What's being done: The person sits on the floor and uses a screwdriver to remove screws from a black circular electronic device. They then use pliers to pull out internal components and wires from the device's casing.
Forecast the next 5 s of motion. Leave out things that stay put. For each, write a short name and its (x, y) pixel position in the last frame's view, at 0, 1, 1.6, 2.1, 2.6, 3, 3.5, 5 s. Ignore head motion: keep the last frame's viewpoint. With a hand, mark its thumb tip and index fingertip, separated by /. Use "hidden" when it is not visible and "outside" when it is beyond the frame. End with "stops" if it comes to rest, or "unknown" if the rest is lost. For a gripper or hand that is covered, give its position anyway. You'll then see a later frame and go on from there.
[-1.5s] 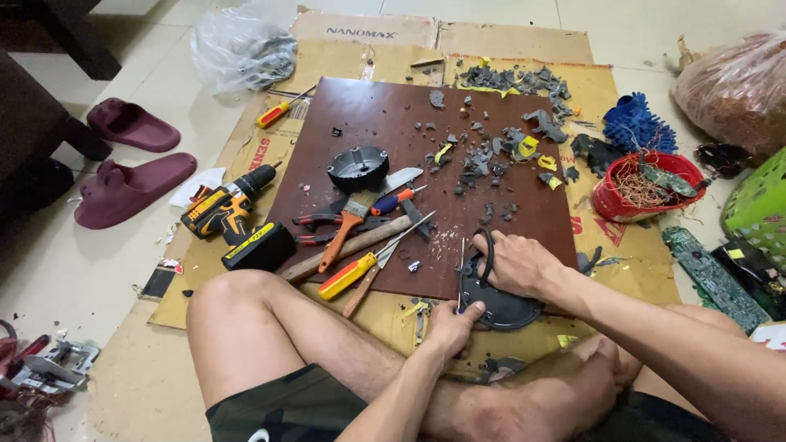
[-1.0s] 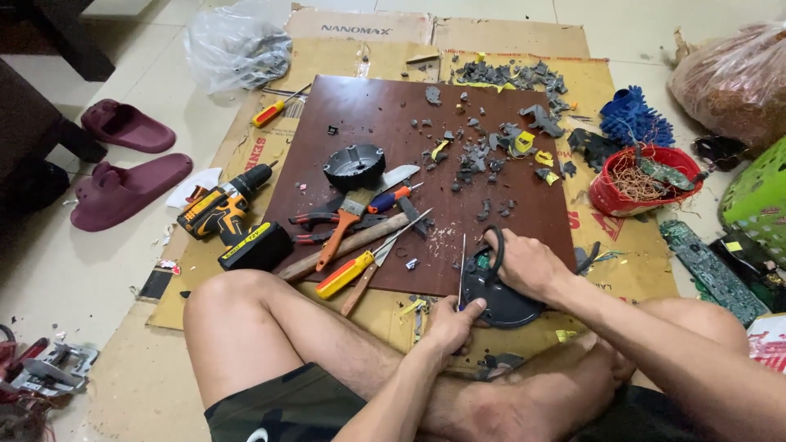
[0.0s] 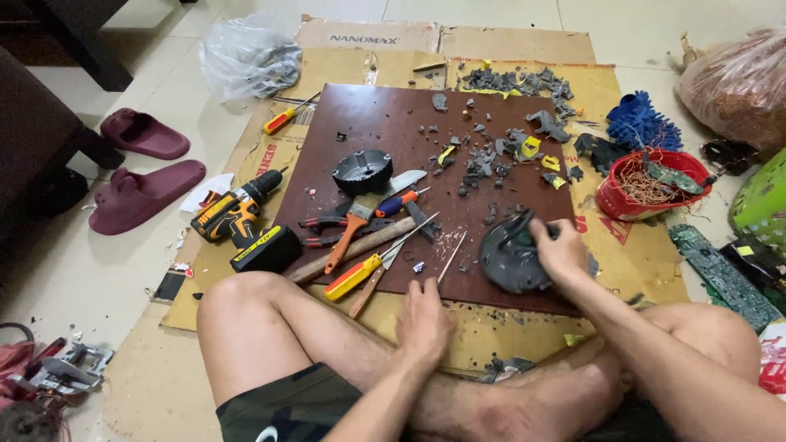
black circular electronic device: (516, 255) (519, 256) (519, 256) (518, 256) (519, 257) (520, 257) (520, 257) (496, 258)
blue-handled long screwdriver: (441, 275) (458, 271) stops
red and black pliers: (334, 228) (334, 228) (334, 228) (334, 228) (343, 222) (353, 222) (345, 202) (497, 297)
large yellow and red screwdriver: (364, 270) (381, 262) (383, 259) (384, 254) (369, 276) stops
left hand: (445, 318)/(434, 284) (379, 274)/(367, 260) (377, 273)/(375, 260) (379, 260)/(374, 255) (331, 247)/(333, 223) (333, 227)/(329, 225) (329, 210)/(321, 213) (506, 293)/(513, 300)
right hand: (533, 221)/(544, 232) (511, 241)/(542, 228) (527, 230)/(543, 227) (531, 226)/(539, 228) (535, 222)/(537, 229) (544, 231)/(539, 229) (536, 233)/(540, 228) (510, 246)/(514, 229)

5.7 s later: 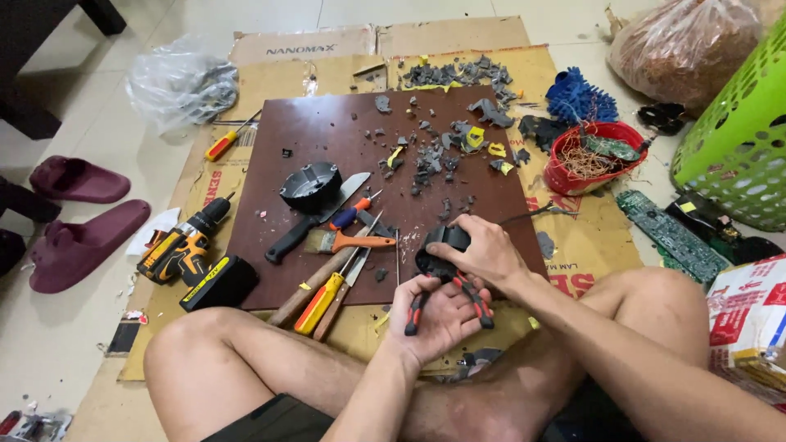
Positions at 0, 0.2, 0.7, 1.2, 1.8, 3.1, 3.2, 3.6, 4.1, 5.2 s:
black circular electronic device: (442, 253) (443, 248) (441, 255) (432, 263) (426, 266) (425, 313) (424, 310) (432, 285) (466, 260) (480, 210)
red and black pliers: (450, 290) (450, 280) (431, 274) (407, 276) (345, 289) (395, 312) (399, 307) (408, 315) (394, 319) (409, 314)
small orange electronic component: hidden hidden hidden hidden hidden (423, 278) (425, 276) (433, 264) (432, 258) (583, 140)
left hand: (434, 280)/(467, 277) (434, 273)/(466, 267) (426, 269)/(451, 253) (427, 291)/(428, 291) (358, 294)/(348, 281) (398, 324)/(385, 308) (398, 315)/(386, 306) (424, 322)/(429, 321) (426, 316)/(432, 318) (425, 337)/(428, 317)
right hand: (430, 247)/(451, 229) (429, 232)/(452, 226) (448, 215)/(464, 236) (431, 251)/(438, 221) (425, 249)/(431, 226) (440, 262)/(442, 276) (440, 260)/(444, 271) (452, 245)/(455, 246) (513, 236)/(506, 255) (571, 155)/(592, 145)

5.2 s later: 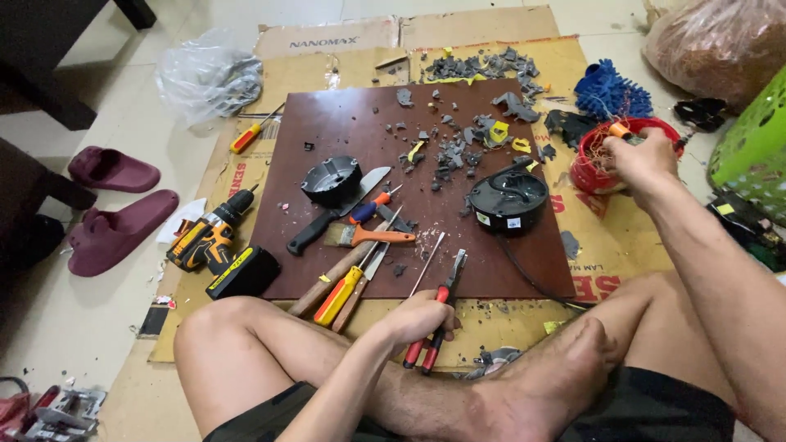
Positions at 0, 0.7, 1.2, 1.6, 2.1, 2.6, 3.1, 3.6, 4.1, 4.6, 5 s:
black circular electronic device: (507, 201) (487, 219) (466, 213) (469, 224) (461, 256) (458, 266) (467, 256) (466, 262) (467, 267) (480, 260) (476, 266)
blue-handled long screwdriver: (422, 273) (422, 273) (404, 279) (384, 290) (382, 309) (362, 280) (414, 283) (371, 261) (367, 265) (438, 289) (395, 292)
red and black pliers: (441, 303) (377, 265) (331, 281) stops
small orange electronic component: (619, 130) (594, 142) stops
left hand: (447, 327)/(450, 308) (383, 288)/(369, 266) (411, 306)/(406, 289) (406, 295)/(411, 283) (419, 304)/(431, 294) (411, 281)/(428, 278) (450, 295)/(453, 286) (404, 278)/(418, 274) (417, 271)/(430, 274) (472, 320)/(474, 285) (434, 303)/(445, 294)
right hand: (606, 145)/(629, 135) (509, 225)/(511, 190) (455, 182)/(511, 194) (483, 196)/(485, 189) (456, 213)/(454, 205) (442, 217)/(444, 228) (461, 210)/(469, 227) (462, 213)/(464, 228) (463, 219)/(465, 232) (507, 216)/(508, 239) (505, 222)/(495, 224)

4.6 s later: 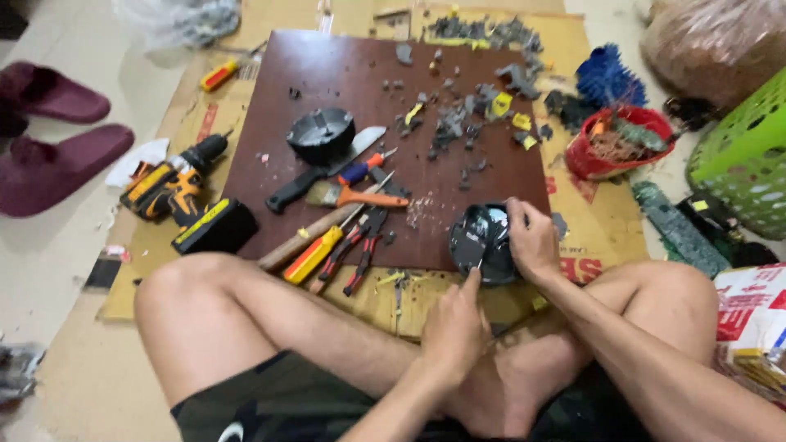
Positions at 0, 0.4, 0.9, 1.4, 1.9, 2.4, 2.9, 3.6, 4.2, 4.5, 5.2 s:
blue-handled long screwdriver: (475, 273) (445, 276) (443, 267) (448, 262) (475, 267) (453, 264) (456, 258) (479, 257) (459, 246) (449, 253) (439, 275)
left hand: (473, 304)/(475, 268) (438, 285)/(446, 275) (431, 269)/(443, 266) (437, 267)/(449, 267) (462, 302)/(468, 265) (442, 268)/(452, 262) (448, 262)/(455, 255) (485, 273)/(487, 267) (449, 283)/(451, 256) (446, 277)/(450, 260) (435, 298)/(441, 273)
right hand: (513, 199)/(509, 223) (511, 206)/(499, 207) (501, 206)/(490, 203) (495, 207)/(482, 207) (512, 203)/(505, 219) (505, 205)/(497, 217) (504, 207)/(495, 212) (508, 204)/(501, 208) (514, 203)/(509, 213) (494, 215)/(505, 197) (485, 194)/(489, 196)

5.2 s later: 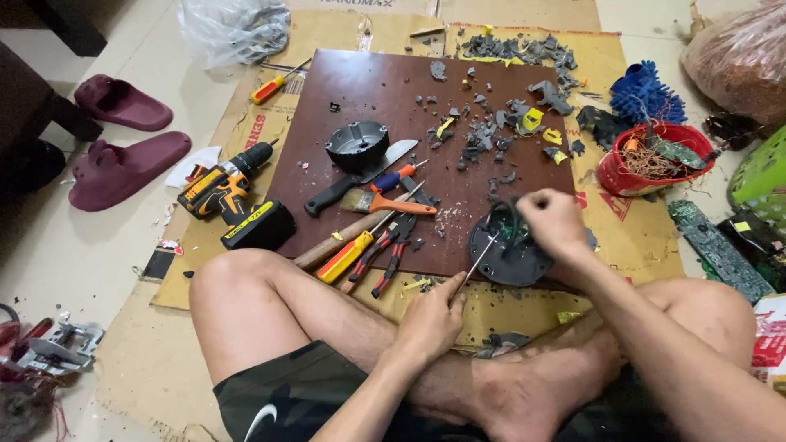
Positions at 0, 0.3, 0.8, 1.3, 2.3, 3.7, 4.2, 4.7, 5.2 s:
black circular electronic device: (508, 247) (512, 248) (506, 248) (506, 246) (512, 243) (511, 268) (507, 258) (510, 252) (510, 253)
blue-handled long screwdriver: (467, 276) (463, 282) (457, 260) (462, 254) hidden (492, 262) (480, 242) (478, 266) (465, 264)
left hand: (462, 298)/(468, 275) (465, 301)/(463, 280) (447, 276)/(453, 278) (442, 268)/(451, 274) (467, 263)/(473, 267) (479, 295)/(490, 276) (463, 255)/(461, 259) (473, 275)/(479, 264) (458, 287)/(464, 281)
right hand: (515, 202)/(519, 204) (545, 184)/(560, 187) (514, 218)/(503, 204) (513, 217)/(502, 205) (518, 211)/(507, 202) (525, 237)/(516, 232) (518, 227)/(508, 220) (525, 223)/(515, 221) (521, 225)/(505, 220)

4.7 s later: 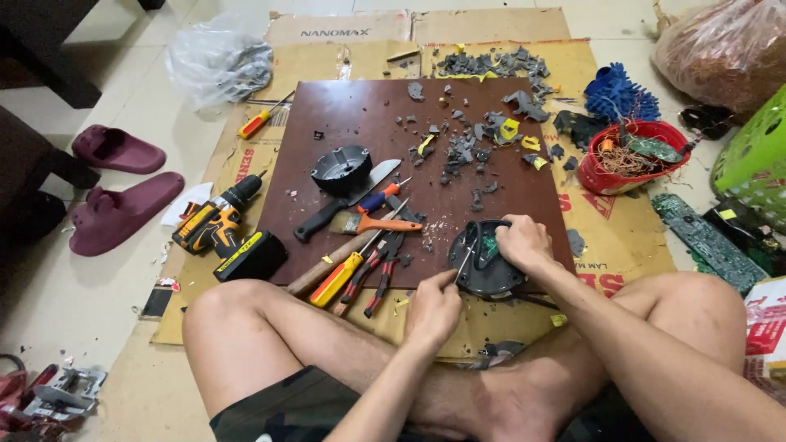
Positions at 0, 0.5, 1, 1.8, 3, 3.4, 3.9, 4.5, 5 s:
blue-handled long screwdriver: (457, 276) (443, 275) (449, 269) (460, 258) hidden hidden (448, 261) (449, 262) hidden
left hand: (452, 286)/(459, 274) (436, 299)/(444, 292) (432, 257)/(430, 263) (454, 286)/(458, 262) (444, 240)/(444, 246) (417, 275)/(428, 280) (428, 260)/(425, 259) (436, 268)/(439, 272) (442, 253)/(437, 256)
right hand: (505, 229)/(497, 228) (497, 232)/(484, 228) (475, 232)/(466, 226) (505, 223)/(497, 217) (479, 216)/(473, 218) (493, 226)/(484, 223) (493, 235)/(486, 228) (500, 229)/(490, 223) (495, 233)/(482, 227)

